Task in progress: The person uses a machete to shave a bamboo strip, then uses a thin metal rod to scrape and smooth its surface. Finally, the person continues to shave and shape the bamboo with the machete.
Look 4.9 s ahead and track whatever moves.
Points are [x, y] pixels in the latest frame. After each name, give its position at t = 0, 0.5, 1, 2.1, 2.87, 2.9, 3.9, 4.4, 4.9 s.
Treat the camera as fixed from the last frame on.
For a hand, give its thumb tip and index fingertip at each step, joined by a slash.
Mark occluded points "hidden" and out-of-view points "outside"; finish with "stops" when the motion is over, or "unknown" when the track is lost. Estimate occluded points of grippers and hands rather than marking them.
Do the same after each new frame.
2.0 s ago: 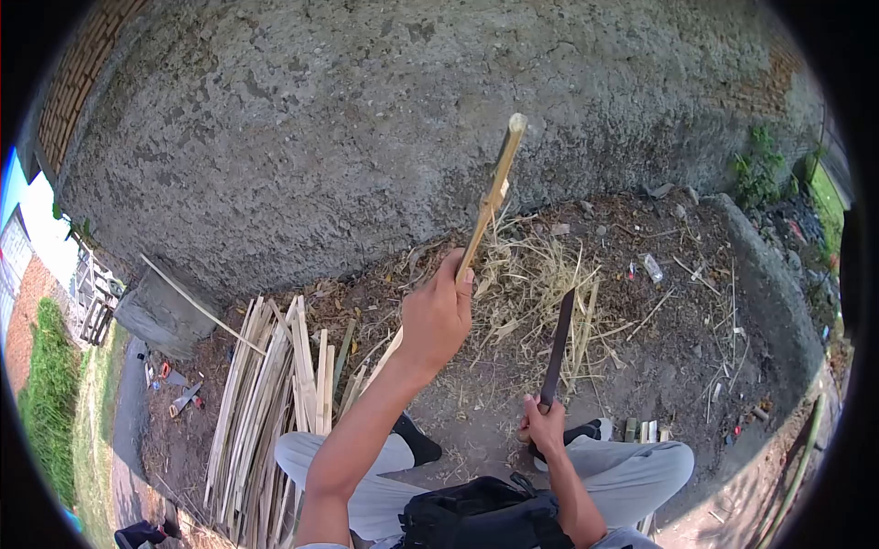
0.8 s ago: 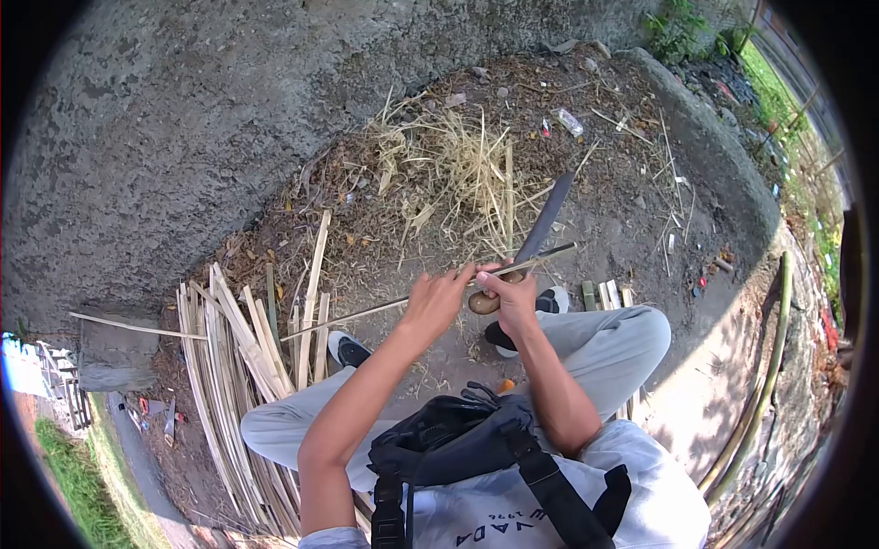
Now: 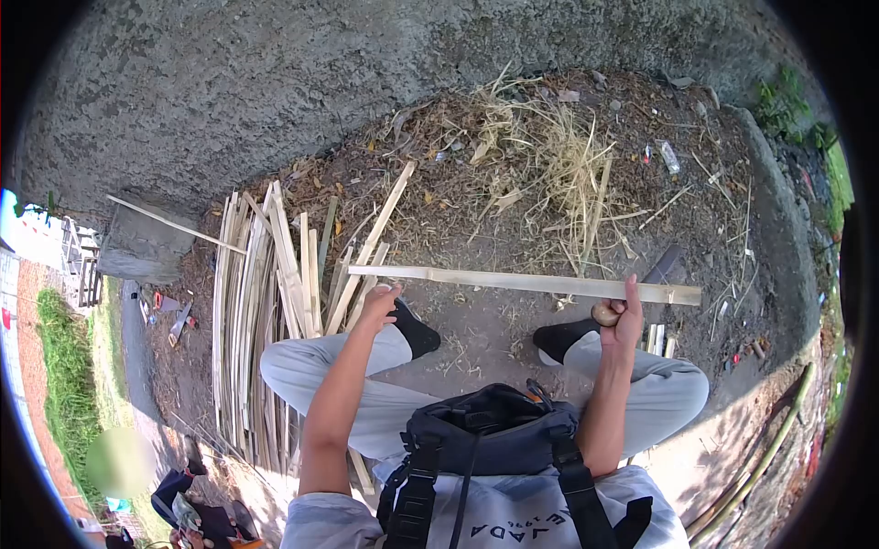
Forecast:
long split bamboo strip: [522, 283] [455, 259] [432, 275] [412, 287] [382, 267] [385, 269] [360, 250] [343, 238] [346, 238]
machete with wooden handle: [652, 274] [623, 267] [613, 269] [594, 271] [605, 268] [612, 283] [607, 256] [551, 257] [506, 262]
left hand: [402, 286]/[391, 288] [348, 254]/[363, 244] [344, 258]/[347, 260] [287, 276]/[307, 293] [285, 231]/[321, 278] [286, 232]/[323, 280] [260, 208]/[297, 213] [232, 187]/[257, 195] [240, 195]/[270, 237]
right hand: [634, 276]/[627, 290] [634, 276]/[625, 286] [623, 276]/[616, 293] [589, 271]/[582, 287] [588, 285]/[581, 292] [593, 284]/[584, 290] [588, 278]/[591, 279] [553, 287]/[548, 304] [521, 293]/[526, 314]

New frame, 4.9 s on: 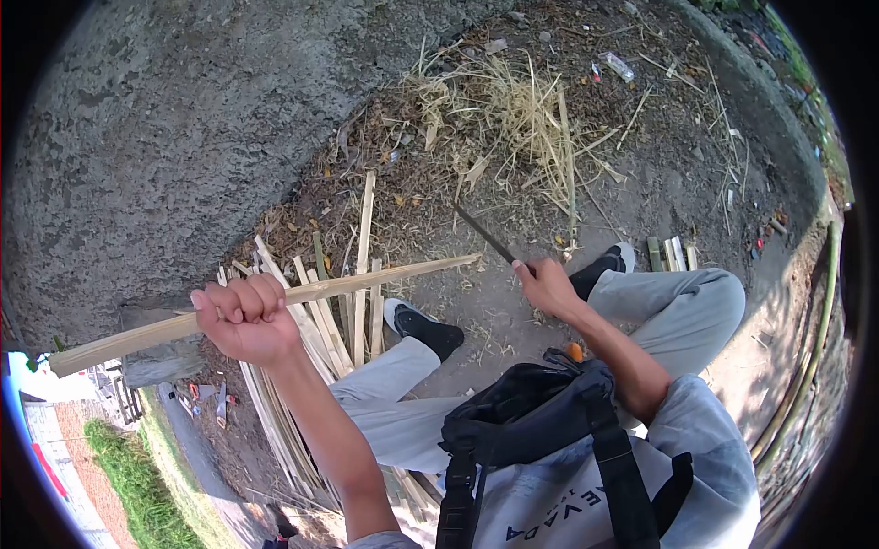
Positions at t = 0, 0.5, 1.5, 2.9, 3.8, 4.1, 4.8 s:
long split bamboo strip: [302, 292] [315, 294] [325, 284] [299, 306] [310, 292] [311, 298] [287, 297]
machete with wooden handle: [490, 239] [471, 237] [503, 281] [476, 271] [448, 270] [485, 269] [443, 276]
left hand: [188, 297]/[233, 321] [220, 288]/[252, 327] [226, 273]/[252, 317] [206, 307]/[232, 341] [211, 290]/[236, 331] [215, 299]/[241, 337] [213, 281]/[236, 317]
right hand: [517, 264]/[530, 283] [499, 264]/[507, 278] [517, 300]/[527, 308] [499, 290]/[511, 302] [478, 293]/[486, 303] [504, 290]/[516, 303] [470, 297]/[476, 301]

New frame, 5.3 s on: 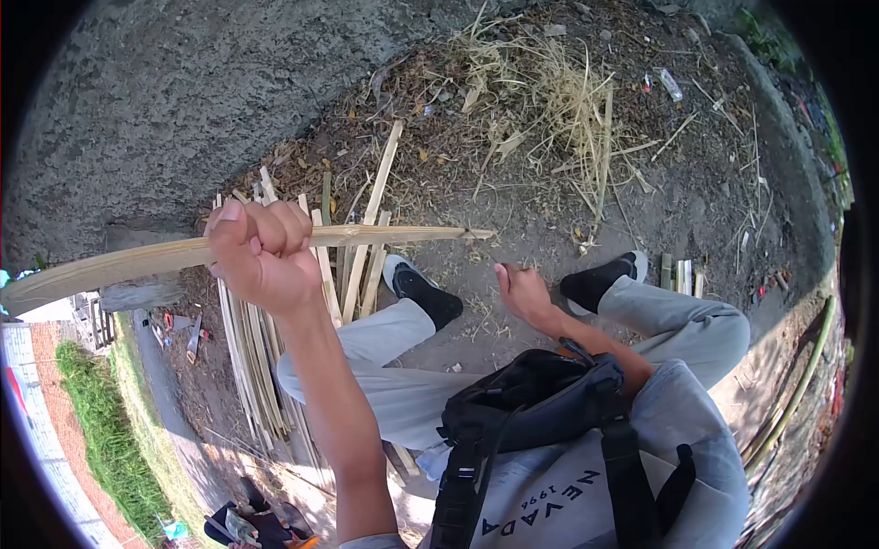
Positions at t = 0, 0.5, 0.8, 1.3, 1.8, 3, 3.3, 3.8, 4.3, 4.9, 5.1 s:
long split bamboo strip: [327, 236] [317, 242] [309, 234] [302, 238] [308, 234] [447, 198] [460, 209] [472, 218] [466, 228] [513, 255] [505, 249]
machete with wooden handle: [474, 240] [498, 242] [473, 242] [501, 250] [469, 244] [428, 187] [459, 203] [434, 177] [437, 184] [434, 195] [449, 199]
left hand: [225, 207]/[246, 254] [222, 215]/[244, 262] [212, 198]/[237, 245] [195, 207]/[233, 245] [215, 194]/[245, 221] [321, 127]/[360, 197] [338, 143]/[368, 214] [359, 154]/[380, 225] [368, 180]/[383, 236] [433, 202]/[428, 265] [420, 198]/[417, 261]
right hand: [502, 268]/[509, 278] [521, 274]/[530, 288] [500, 274]/[506, 286] [514, 276]/[524, 290] [495, 274]/[503, 285] [498, 254]/[501, 275] [508, 256]/[512, 280] [500, 255]/[504, 282] [492, 255]/[498, 283] [492, 273]/[500, 291] [504, 272]/[511, 295]

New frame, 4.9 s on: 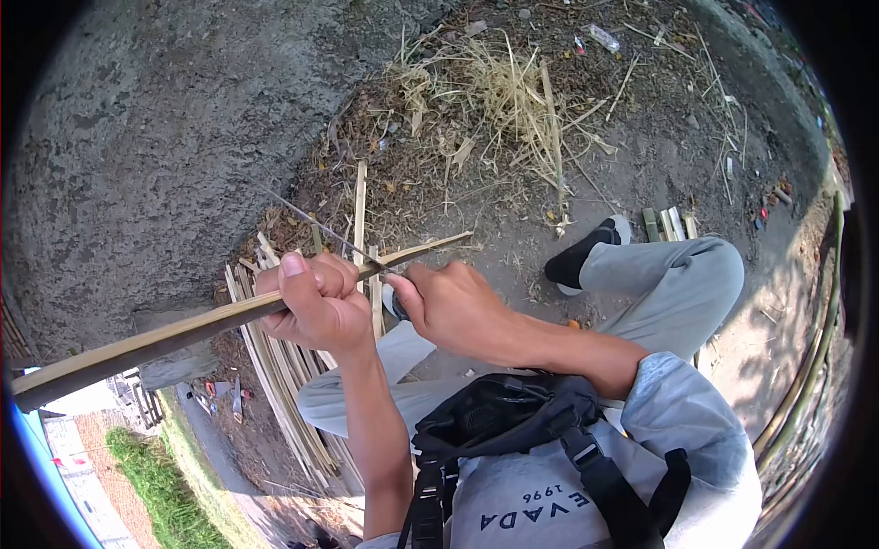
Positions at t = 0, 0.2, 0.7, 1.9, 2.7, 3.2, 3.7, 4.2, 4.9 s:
long split bamboo strip: [364, 270] [362, 267] [362, 268] [361, 261] [346, 278] [335, 284] [323, 293] [311, 305] [300, 297]
machete with wooden handle: [336, 236] [346, 236] [351, 230] [367, 227] [371, 240] [409, 239] [402, 246] [430, 245] [451, 243]
left hand: [285, 254]/[302, 293] [280, 254]/[297, 292] [287, 260]/[299, 295] [285, 250]/[299, 284] [262, 278]/[281, 306] [254, 297]/[275, 323] [234, 304]/[261, 331] [230, 316]/[258, 342] [227, 299]/[250, 323]
right hand: [396, 284]/[421, 297] [404, 280]/[429, 298] [411, 268]/[434, 285] [421, 271]/[441, 283] [421, 279]/[443, 295] [440, 269]/[459, 283] [439, 279]/[457, 292] [449, 269]/[467, 283] [467, 272]/[483, 285]

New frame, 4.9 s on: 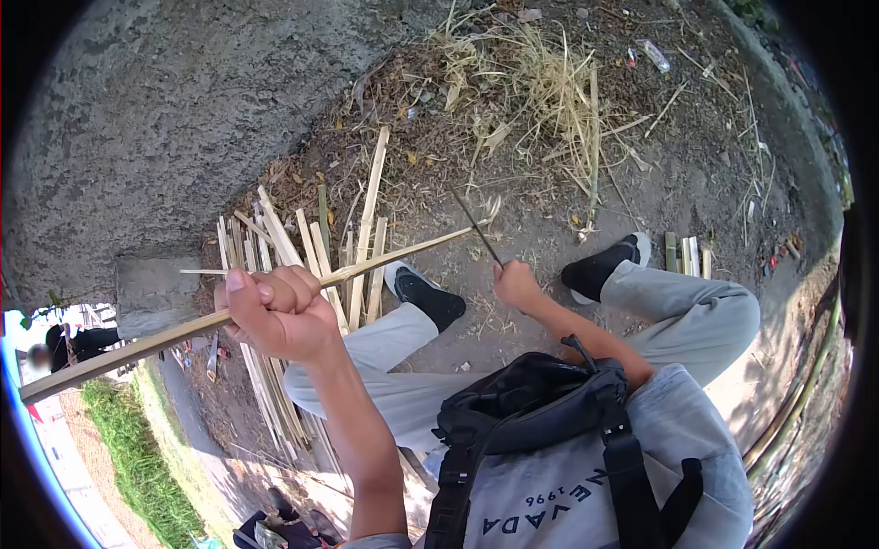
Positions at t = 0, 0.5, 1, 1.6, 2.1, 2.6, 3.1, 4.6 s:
long split bamboo strip: [330, 280] [333, 266] [311, 262] [304, 259] [209, 264] [214, 229] [210, 220] [342, 252]
machete with wooden handle: [478, 231] [508, 245] [408, 220] [390, 232] [389, 202] [422, 205] [373, 179] [452, 217]
left hand: [231, 272]/[258, 306] [234, 264]/[261, 298] [213, 265]/[246, 294] [212, 258]/[246, 286] [225, 209]/[261, 253] [214, 182]/[239, 212] [212, 179]/[238, 214] [215, 267]/[259, 290]
right hand: [491, 265]/[503, 280] [517, 268]/[526, 279] [451, 260]/[456, 281] [431, 256]/[436, 242] [447, 244]/[458, 251] [459, 224]/[472, 243] [427, 218]/[439, 239] [474, 242]/[484, 249]

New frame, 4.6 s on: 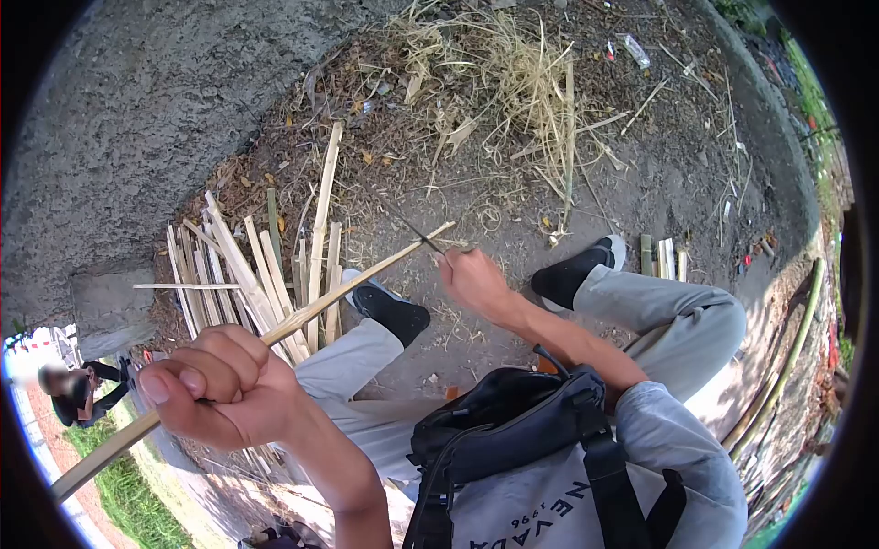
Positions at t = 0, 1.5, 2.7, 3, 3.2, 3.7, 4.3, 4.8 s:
long split bamboo strip: [286, 327] [247, 340] [245, 348] [280, 347] [294, 345] [279, 326] [286, 335] [275, 354]
machete with wooden handle: [415, 231] [447, 232] [363, 256] [436, 233] [388, 252] [420, 246] [439, 247] [402, 243]
left hand: [134, 372]/[192, 389] [138, 349]/[178, 376] [135, 373]/[181, 392] [145, 390]/[193, 396] [149, 401]/[205, 416] [130, 360]/[184, 389] [145, 383]/[191, 407] [154, 396]/[198, 423]
right hand: [441, 260]/[452, 266] [472, 270]/[479, 272] [406, 290]/[425, 295] [461, 270]/[470, 277] [432, 288]/[440, 289] [447, 281]/[451, 277] [463, 274]/[472, 278] [449, 289]/[458, 289]

